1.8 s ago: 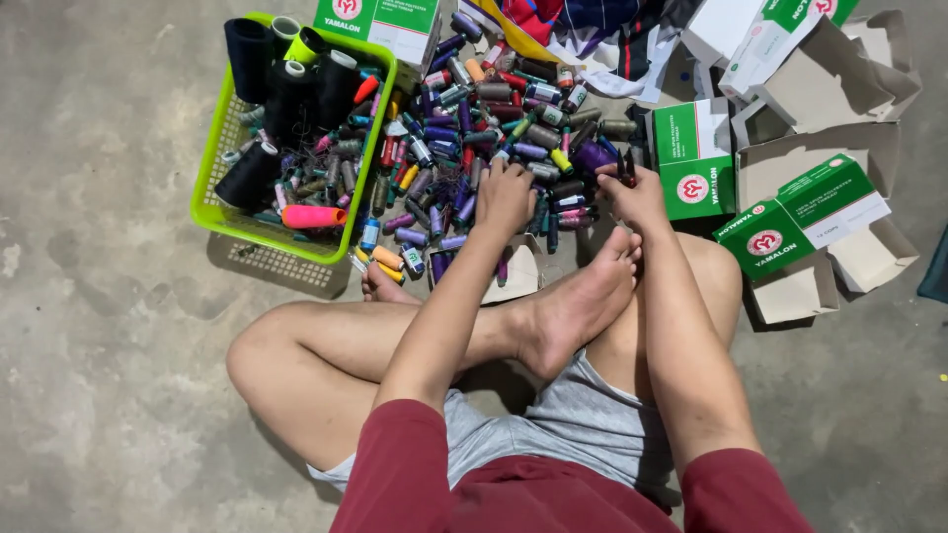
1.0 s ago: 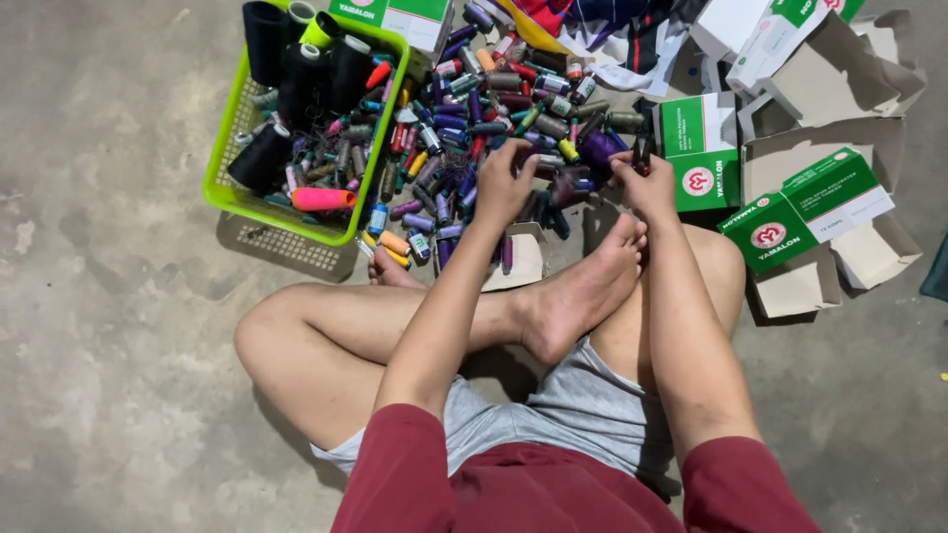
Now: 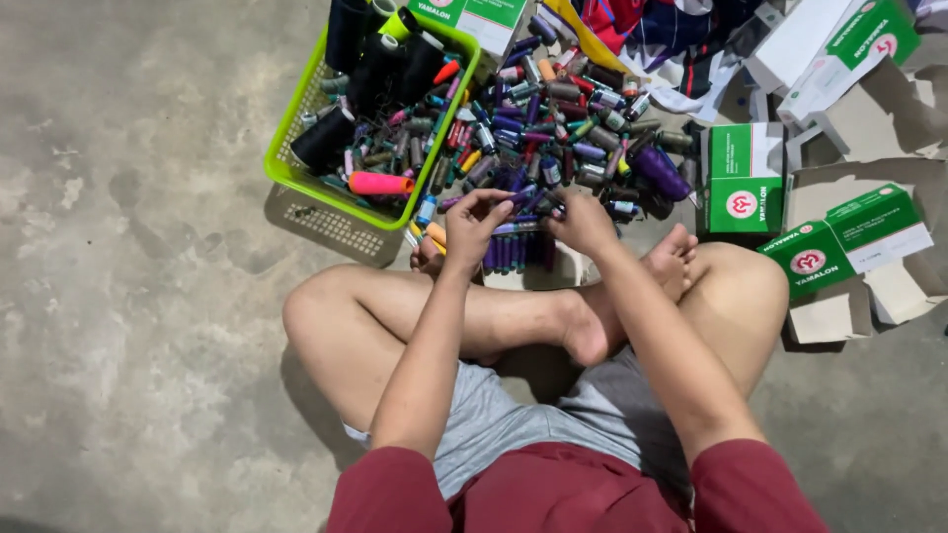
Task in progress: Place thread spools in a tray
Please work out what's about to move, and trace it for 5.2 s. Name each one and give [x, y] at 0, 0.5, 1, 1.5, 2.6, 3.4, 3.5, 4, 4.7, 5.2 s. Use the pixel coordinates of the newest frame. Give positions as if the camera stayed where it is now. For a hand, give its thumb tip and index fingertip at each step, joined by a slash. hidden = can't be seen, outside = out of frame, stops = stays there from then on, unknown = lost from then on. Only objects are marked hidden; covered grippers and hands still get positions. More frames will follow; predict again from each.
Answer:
black thread snips: [555, 207] [595, 178] [591, 188] [588, 186] [585, 190] [573, 196] stops
purple thread spool: [512, 197] [514, 196] [533, 187] [535, 190] [532, 193] [528, 200] [527, 197] [526, 202] [522, 189] [524, 191]
left hand: [512, 201]/[508, 191] [510, 201]/[512, 188] [515, 205]/[511, 191] [530, 201]/[511, 167] [472, 179]/[489, 192] [519, 193]/[525, 187] [507, 187]/[511, 184] [520, 196]/[522, 193] [513, 194]/[514, 176] [514, 194]/[516, 184]
right hand: [545, 216]/[552, 198] [574, 172]/[587, 155] [554, 191]/[554, 179] [545, 197]/[551, 181] [542, 199]/[543, 181] [538, 200]/[537, 193] [539, 197]/[537, 191] [537, 197]/[533, 195] [544, 194]/[542, 183] [538, 202]/[540, 181]

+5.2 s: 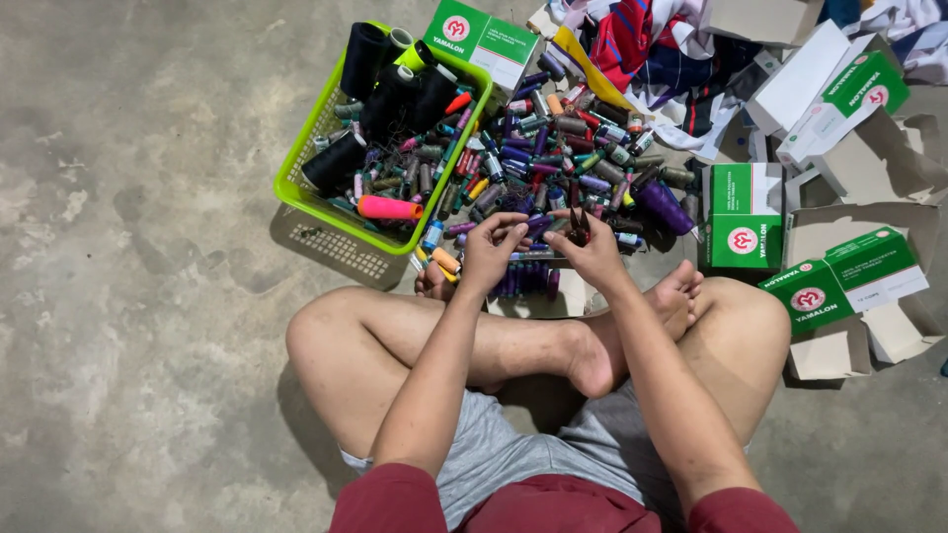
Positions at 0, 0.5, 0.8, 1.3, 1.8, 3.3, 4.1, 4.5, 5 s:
black thread snips: [578, 225] [581, 227] [608, 212] [596, 215] [580, 227] [574, 248] [567, 257] stops
purple thread spool: [533, 222] [537, 232] [539, 230] [534, 228] [535, 233] [555, 280] [551, 273] hidden hidden
left hand: [524, 225]/[526, 216] [535, 235]/[539, 227] [534, 237]/[537, 224] [530, 237]/[525, 207] [529, 226]/[531, 222] [506, 223]/[508, 220] [554, 302]/[561, 299] [551, 290]/[553, 270] [546, 295]/[549, 271]
right hand: [547, 234]/[550, 213] [549, 226]/[545, 218] [579, 211]/[582, 210] [566, 214]/[567, 194] [547, 232]/[544, 220] [565, 265]/[579, 268] [565, 268]/[577, 279] [569, 266]/[579, 272] [568, 269]/[577, 281]

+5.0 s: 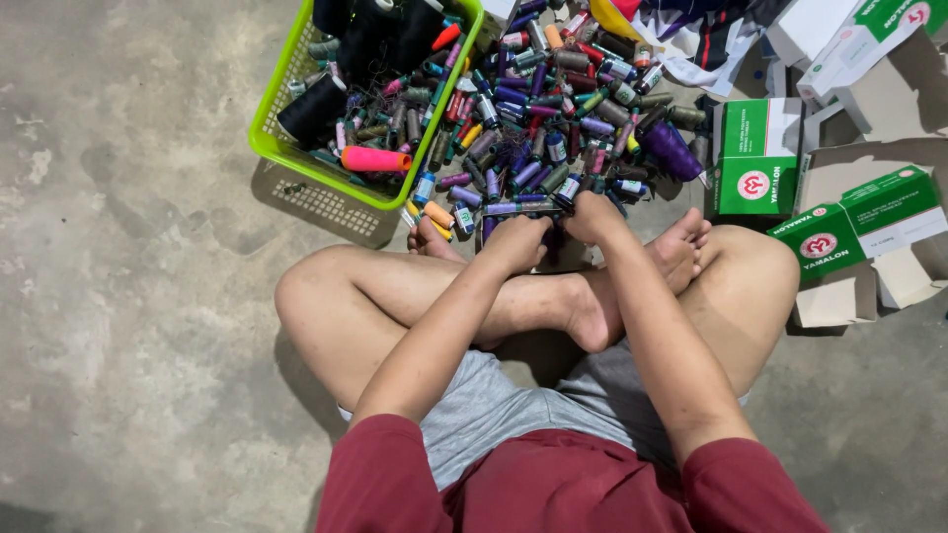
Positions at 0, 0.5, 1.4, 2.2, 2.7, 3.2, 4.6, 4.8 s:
black thread snips: [566, 207] [563, 208] [570, 181] [582, 171] [582, 188] [585, 193] [610, 286] [604, 270]
violet thread spool: hidden hidden hidden hidden hidden [525, 188] [578, 290] [566, 271]
left hand: [545, 248]/[547, 223] [549, 251]/[554, 222] [521, 170]/[516, 167] [536, 197]/[522, 193] [539, 185]/[522, 179] [538, 191]/[530, 186] [564, 289]/[566, 274] [558, 271]/[558, 256]
right hand: [567, 220]/[577, 232] [563, 218]/[573, 230] [540, 187]/[548, 202] [564, 177]/[563, 167] [566, 194]/[565, 185] [569, 195]/[561, 191] [570, 292]/[569, 272] [569, 269]/[568, 251]

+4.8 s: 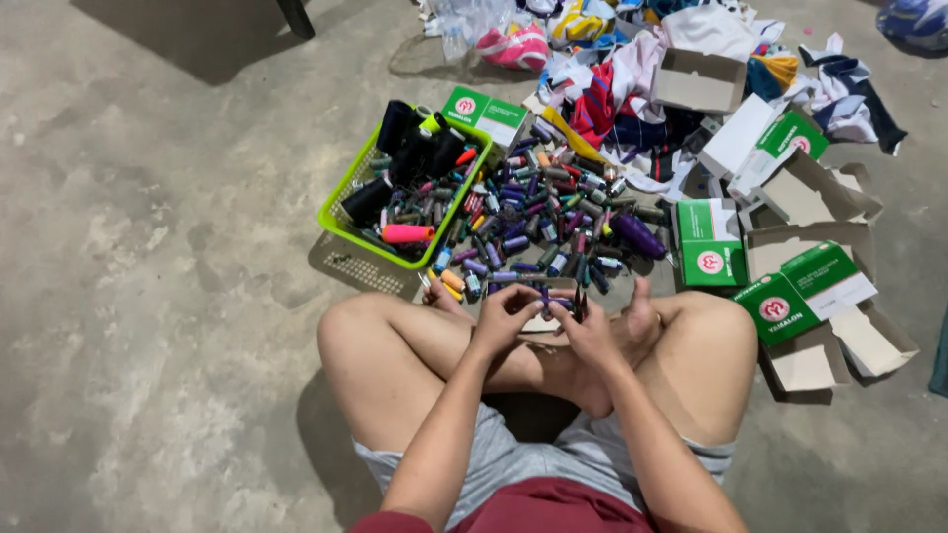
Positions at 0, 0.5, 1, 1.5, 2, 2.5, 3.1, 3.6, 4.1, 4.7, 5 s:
black thread snips: [579, 303] [583, 292] [583, 284] [582, 285] [594, 271] [562, 282] [560, 278] [561, 269] [558, 268] [571, 239] [570, 267]
violet thread spool: [548, 303] [545, 279] [537, 270] [536, 271] [549, 259] [541, 292] [538, 288] stops
left hand: [542, 304]/[542, 292] [532, 284]/[534, 274] [524, 277]/[521, 258] [528, 281]/[528, 263] [517, 268]/[516, 262] [512, 270]/[512, 265] [514, 264]/[519, 260] [514, 277]/[515, 277] [515, 246]/[517, 244] [507, 233]/[490, 196] [513, 243]/[513, 242]
right hand: [551, 302]/[550, 290] [556, 286]/[558, 273] [552, 281]/[551, 266] [551, 282]/[551, 268] [567, 268]/[567, 258] [560, 289]/[568, 293] [556, 286]/[560, 282] [554, 272]/[558, 269] [552, 274]/[557, 271] [560, 245]/[557, 226] [566, 271]/[562, 275]

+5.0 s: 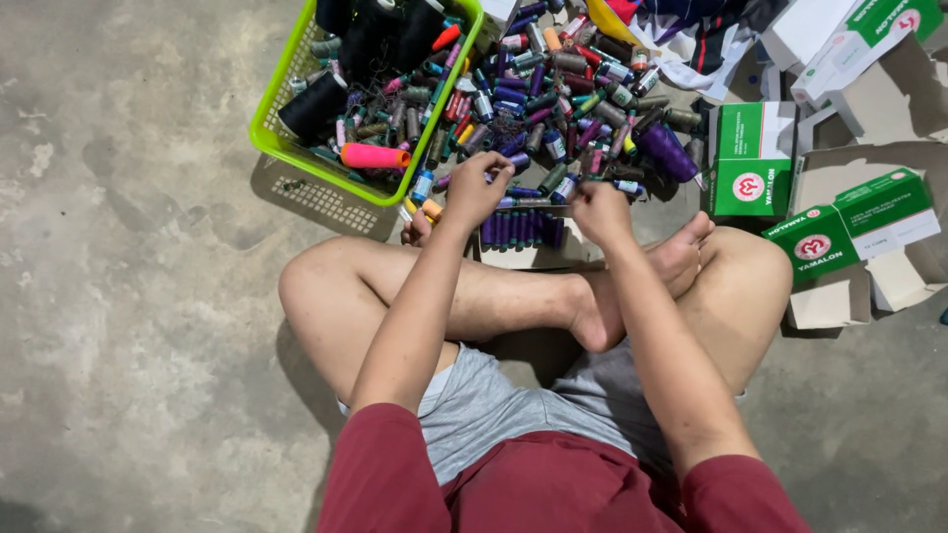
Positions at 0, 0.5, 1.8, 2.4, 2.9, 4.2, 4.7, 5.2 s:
black thread snips: [581, 191] [593, 197] [584, 187] [625, 160] [560, 212] stops
thin dark purple thread spool: [493, 175] [498, 176] [541, 209] [504, 174] [534, 203] hidden hidden hidden
left hand: [513, 169]/[513, 167] [512, 175]/[515, 170] [552, 225]/[561, 182] [515, 159]/[521, 154] [523, 180]/[527, 171] [525, 256]/[527, 252] [510, 256]/[509, 259] [500, 250]/[496, 257]
right hand: [576, 198]/[569, 200] [579, 236]/[584, 232] [556, 192]/[556, 193] [603, 155]/[600, 158] [553, 222]/[557, 214] [557, 216]/[562, 218] stops

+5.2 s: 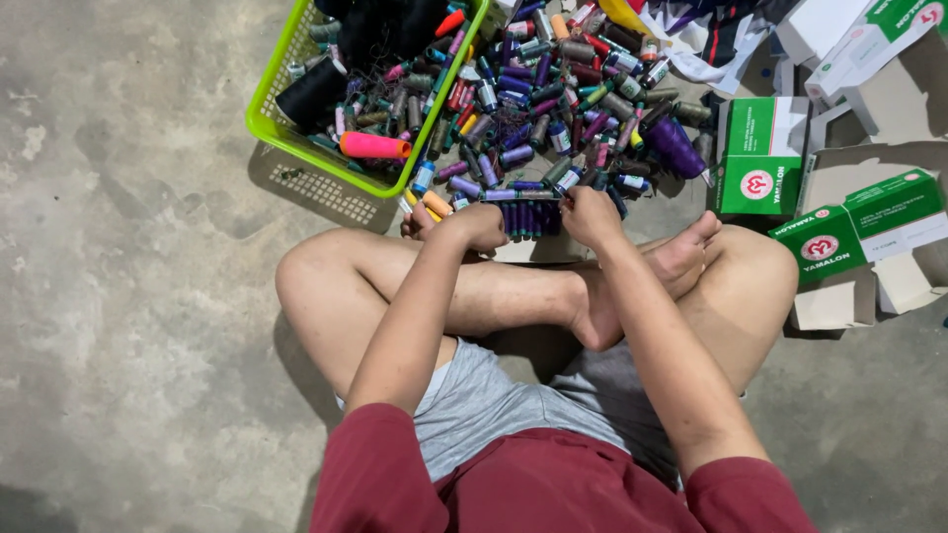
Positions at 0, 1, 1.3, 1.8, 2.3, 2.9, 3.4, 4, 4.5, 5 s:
black thread snips: [567, 200] hidden hidden [595, 173] [591, 178] [585, 182] [584, 157] [605, 98] [606, 83] hidden
left hand: [501, 244]/[497, 252] [485, 165]/[492, 168] [445, 144]/[451, 137] [467, 188]/[455, 176] [470, 186]/[448, 161] [483, 160]/[474, 144] [515, 109]/[500, 42] [509, 107]/[484, 54] [526, 103]/[524, 75] [539, 136]/[543, 113]
right hand: [564, 207]/[566, 209] [595, 206]/[604, 213] [600, 201]/[606, 210] [584, 177]/[582, 178] [580, 179]/[576, 181] [577, 186]/[571, 183] [571, 158]/[572, 158] [592, 103]/[588, 96] [586, 81]/[597, 65] [577, 105]/[570, 105]

